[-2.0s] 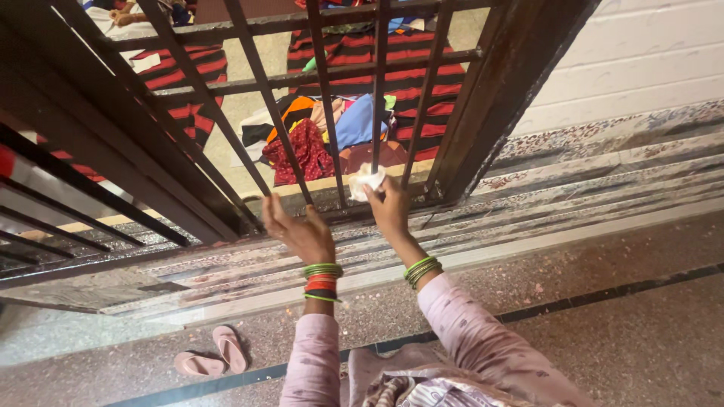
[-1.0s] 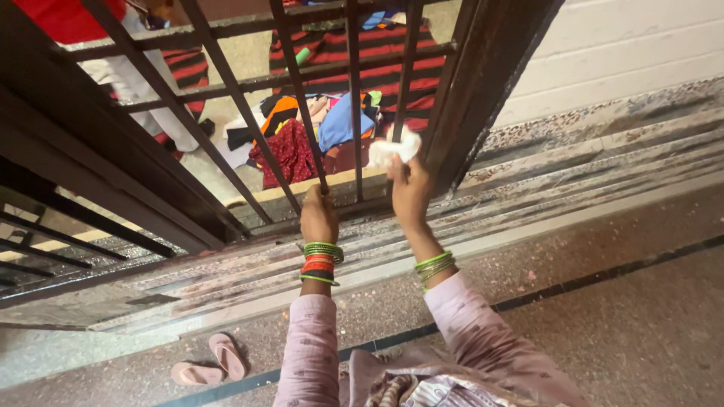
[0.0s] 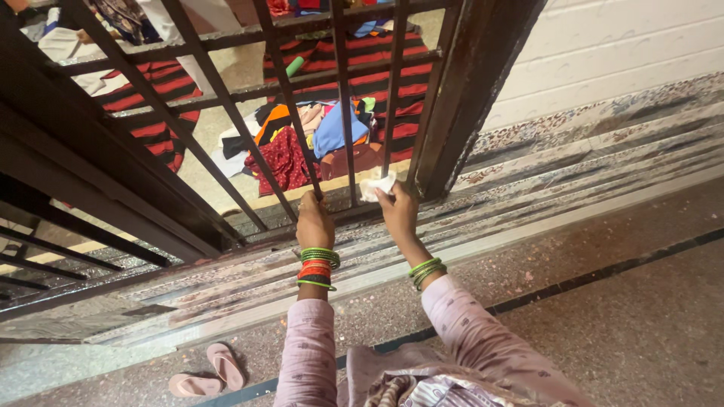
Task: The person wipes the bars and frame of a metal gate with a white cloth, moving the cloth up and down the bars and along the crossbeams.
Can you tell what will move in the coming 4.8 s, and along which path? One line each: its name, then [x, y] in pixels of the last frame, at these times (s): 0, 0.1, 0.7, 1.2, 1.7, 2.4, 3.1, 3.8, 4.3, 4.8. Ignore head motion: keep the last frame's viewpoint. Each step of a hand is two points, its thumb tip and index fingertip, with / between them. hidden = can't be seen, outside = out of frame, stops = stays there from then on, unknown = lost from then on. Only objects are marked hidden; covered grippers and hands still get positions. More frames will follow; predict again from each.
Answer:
white cloth: [377, 185] [377, 191] [420, 184] [411, 140] [422, 92] [425, 144] [424, 166] [409, 199] [402, 202] [370, 208]
right hand: [377, 188]/[383, 184] [377, 195]/[385, 190] [416, 194]/[423, 184] [411, 141]/[417, 131] [426, 91]/[430, 90] [431, 152]/[428, 146] [420, 179]/[416, 180] [410, 201]/[407, 193] [397, 207]/[402, 202] [370, 222]/[364, 211]

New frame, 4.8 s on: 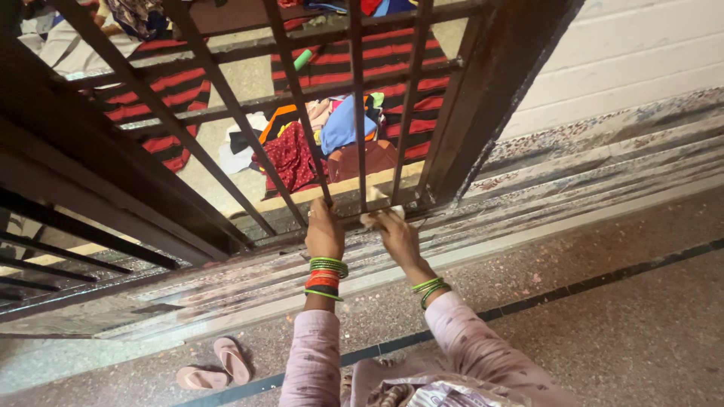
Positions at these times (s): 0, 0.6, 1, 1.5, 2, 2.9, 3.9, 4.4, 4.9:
white cloth: [382, 211] [366, 216] [345, 222] [349, 222] [320, 231] [327, 224] [268, 243] [247, 247] [238, 252]
left hand: [332, 206]/[326, 207] [279, 219]/[275, 221] [259, 216]/[243, 216] [262, 219]/[260, 211] [263, 219]/[265, 214] [240, 230]/[239, 227] [239, 238]/[234, 226] [222, 259]/[221, 257] [232, 261]/[228, 255]
right hand: [382, 226]/[376, 215] [357, 227]/[352, 221] [340, 234]/[333, 225] [339, 235]/[337, 223] [318, 238]/[308, 235] [323, 235]/[315, 227] [264, 252]/[256, 246] [261, 249]/[257, 247] [258, 260]/[254, 242]

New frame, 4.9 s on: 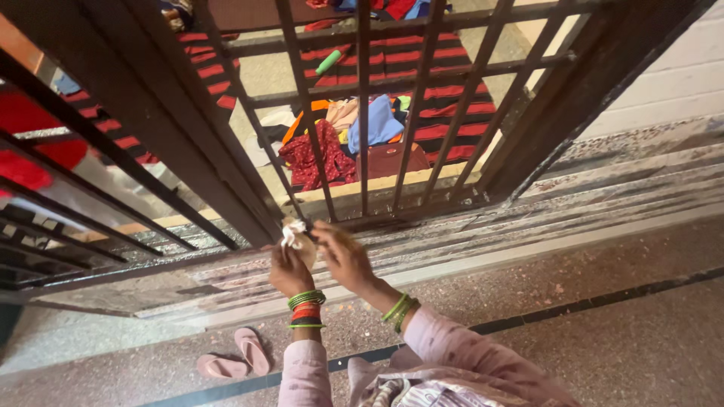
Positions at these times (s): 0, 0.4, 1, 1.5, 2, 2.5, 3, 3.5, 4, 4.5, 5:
white cloth: [296, 236] [299, 232] [299, 217] [258, 173] [249, 196] [285, 221] [266, 171] [249, 154] [291, 223] [284, 206] [197, 78]
left hand: [287, 246]/[283, 240] [290, 234]/[283, 236] [290, 218]/[280, 204] [257, 203]/[265, 183] [268, 220]/[274, 199] [303, 239]/[302, 219] [278, 198]/[279, 180] [274, 169]/[279, 154] [303, 242]/[305, 221] [295, 229]/[299, 212] [214, 110]/[227, 86]
right hand: [320, 245]/[317, 227] [340, 235]/[327, 215] [345, 243]/[323, 220] [344, 243]/[323, 221] [350, 237]/[324, 222] [353, 236]/[329, 219] [351, 244]/[330, 225] [342, 255]/[331, 228] stops

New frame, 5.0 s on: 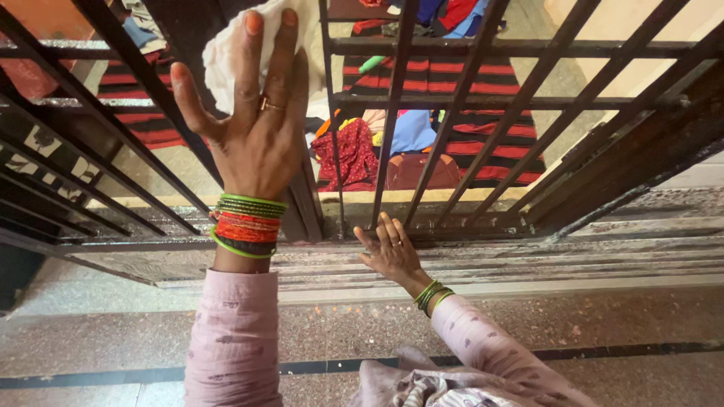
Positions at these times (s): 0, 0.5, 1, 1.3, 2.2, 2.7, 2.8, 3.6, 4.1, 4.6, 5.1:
white cloth: [262, 57] [303, 186] [310, 226] [307, 182] [294, 196] [287, 231] [286, 232] [218, 105] [261, 209] [285, 230] [278, 154]
left hand: [273, 91]/[290, 69] [316, 208]/[321, 186] [316, 247]/[325, 223] [297, 202]/[310, 181] [296, 208]/[294, 190] [316, 235]/[290, 226] [314, 235]/[285, 228] [272, 133]/[238, 111] [269, 207]/[259, 193] [322, 234]/[290, 227] [304, 170]/[286, 155]

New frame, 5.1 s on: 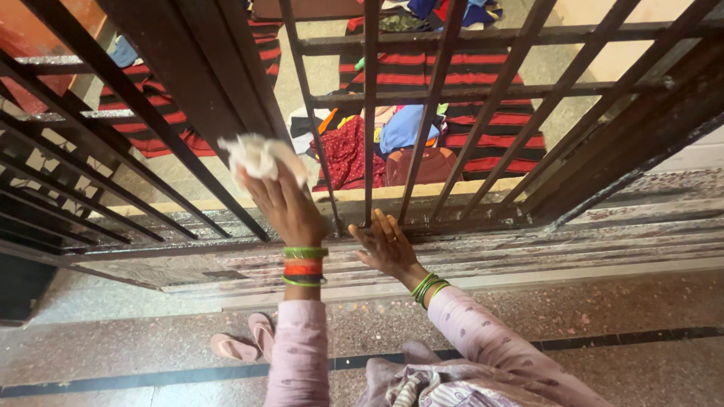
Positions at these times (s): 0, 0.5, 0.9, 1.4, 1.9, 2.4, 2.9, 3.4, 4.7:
white cloth: [265, 161] [284, 165] [308, 210] [314, 225] [326, 229] [324, 177] [315, 129] [322, 177] [320, 198]
left hand: [293, 175]/[272, 162] [307, 187]/[307, 166] [319, 227]/[313, 219] [332, 242]/[322, 223] [337, 239]/[331, 233] [324, 190]/[330, 181] [327, 154]/[306, 120] [343, 206]/[337, 183] [315, 209]/[315, 198]

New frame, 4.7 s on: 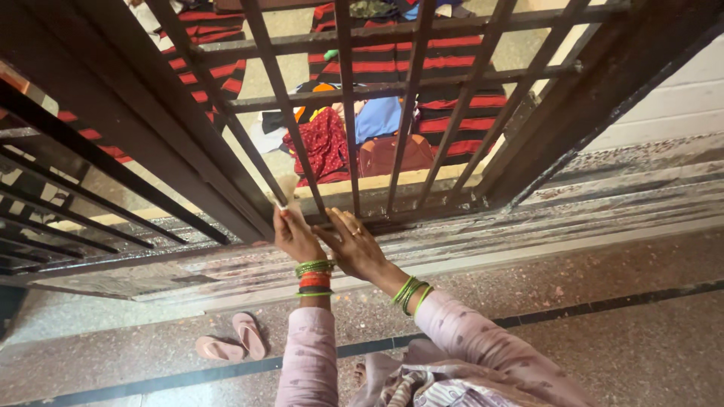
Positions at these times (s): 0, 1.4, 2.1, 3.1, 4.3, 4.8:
white cloth: [290, 200] [270, 193] [270, 174] [316, 200] [323, 219] [323, 226]
left hand: [285, 211]/[285, 200] [285, 211]/[282, 203] [280, 192]/[277, 162] [316, 207]/[324, 201] [330, 237]/[339, 212] [329, 253]/[338, 232]
right hand: [336, 245]/[314, 226] [370, 189]/[366, 185] [373, 187]/[371, 184] [376, 184]/[376, 181] stops

